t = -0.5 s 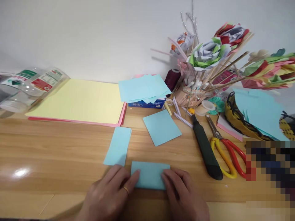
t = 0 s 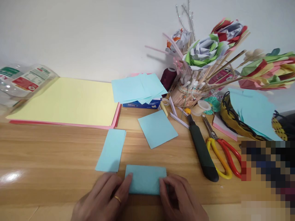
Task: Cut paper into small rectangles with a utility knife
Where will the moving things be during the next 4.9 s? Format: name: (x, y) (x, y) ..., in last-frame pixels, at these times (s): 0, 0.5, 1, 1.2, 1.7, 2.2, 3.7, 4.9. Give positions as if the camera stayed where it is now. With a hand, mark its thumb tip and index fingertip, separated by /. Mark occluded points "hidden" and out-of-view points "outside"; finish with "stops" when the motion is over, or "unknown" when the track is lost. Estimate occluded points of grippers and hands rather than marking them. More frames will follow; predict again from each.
light blue paper piece: (146, 179) (146, 178) (146, 178) (146, 179) (146, 179) (146, 179) (143, 179) (136, 182)
left hand: (122, 187)/(130, 174) (116, 185)/(130, 173) (117, 184)/(130, 172) (118, 185)/(130, 172) (120, 186)/(130, 172) (120, 184)/(129, 171) (123, 208)/(135, 194) (97, 212)/(121, 201)
right hand: (166, 179)/(162, 180) (165, 179)/(163, 178) (165, 179)/(161, 179) (165, 179)/(161, 177) (165, 179)/(161, 178) (166, 179)/(161, 179) (165, 212)/(159, 188) outside/(163, 192)

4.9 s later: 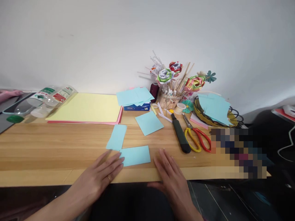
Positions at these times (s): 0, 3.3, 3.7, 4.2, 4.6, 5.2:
dark green utility knife: (180, 133) (158, 187) (158, 184) (158, 179) (158, 177) (155, 166)
left hand: (111, 172)/(126, 166) (138, 160)/(144, 145) (138, 160)/(145, 145) (138, 160)/(145, 143) (139, 160)/(141, 139) unknown
right hand: (148, 185)/(154, 160) (173, 208)/(158, 183) (172, 204)/(158, 180) (170, 196)/(157, 173) (168, 193)/(157, 171) (164, 178)/(156, 161)

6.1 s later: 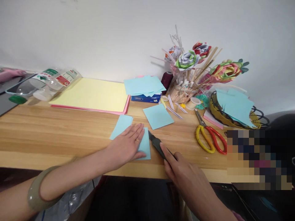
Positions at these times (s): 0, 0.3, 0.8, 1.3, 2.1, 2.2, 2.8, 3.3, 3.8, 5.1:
dark green utility knife: (160, 149) (159, 139) (184, 115) (178, 112) (185, 121) stops
light blue paper piece: hidden (143, 144) (140, 141) (138, 136) (129, 129) (133, 128) (138, 118) (135, 118) stops
light blue paper piece: (158, 117) (158, 117) (158, 117) (158, 117) (158, 118) (159, 119) (160, 120) (162, 117) (161, 120) (154, 152)
stack of light blue paper rectangles: (121, 126) (121, 126) (121, 126) (121, 126) (127, 127) (130, 126) (136, 118) hidden hidden hidden
right hand: (169, 161)/(162, 145) (167, 153)/(162, 138) (185, 122)/(186, 113) (173, 121)/(172, 110) (167, 129)/(160, 120) (167, 129)/(160, 120) (159, 136)/(159, 128) (159, 138)/(159, 129) (159, 131)/(160, 123) (170, 154)/(172, 143)

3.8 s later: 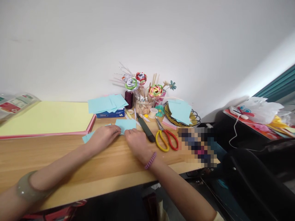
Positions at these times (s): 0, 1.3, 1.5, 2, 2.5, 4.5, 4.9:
light blue paper piece: (124, 130) (112, 161) (112, 160) (112, 159) (114, 161) (116, 165) (115, 161)
left hand: (119, 131)/(119, 133) (98, 162)/(99, 156) (101, 162)/(99, 160) (98, 161)/(101, 163) (99, 166)/(103, 164) (95, 174)/(102, 168) (94, 171)/(102, 166)
right hand: (123, 141)/(125, 134) (128, 159)/(131, 149) (127, 159)/(124, 159) (127, 161)/(125, 160) (129, 166)/(127, 162) unknown

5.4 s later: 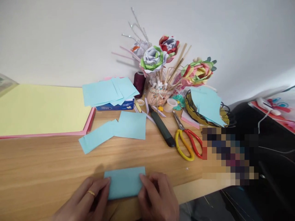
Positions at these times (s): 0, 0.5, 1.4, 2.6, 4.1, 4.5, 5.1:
dark green utility knife: (162, 127) (162, 127) (162, 127) (162, 127) (162, 127) (159, 127) (164, 135)
light blue paper piece: (125, 182) (125, 183) (129, 183) (122, 182) (109, 201) (83, 202) (96, 186)
left hand: (102, 189)/(108, 178) (105, 192)/(109, 180) (116, 186)/(127, 178) (112, 216)/(117, 192) outside outside/(96, 220) outside/(104, 182)
right hand: (148, 183)/(140, 176) (150, 186)/(140, 177) (149, 190)/(142, 171) (137, 205)/(134, 180) (139, 215)/(136, 196) (160, 147)/(163, 132) (169, 158)/(167, 139)

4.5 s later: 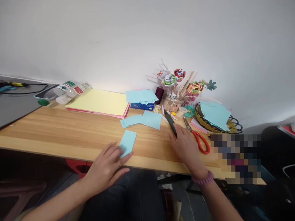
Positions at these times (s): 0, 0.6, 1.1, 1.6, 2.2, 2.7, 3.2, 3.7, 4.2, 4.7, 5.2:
dark green utility knife: (171, 124) (175, 129) (152, 180) (152, 175) (151, 170) (153, 169) (152, 165) (149, 155) (149, 154) (148, 148) (147, 139)
left hand: (126, 166)/(132, 155) (124, 162)/(135, 143) (126, 157)/(133, 147) (127, 157)/(133, 147) (134, 146)/(137, 136) (134, 149)/(137, 136) (134, 150)/(138, 136) (134, 149)/(137, 133) (135, 150)/(133, 132) stops
right hand: (171, 133)/(174, 125) (176, 139)/(176, 128) (166, 199)/(152, 177) unknown

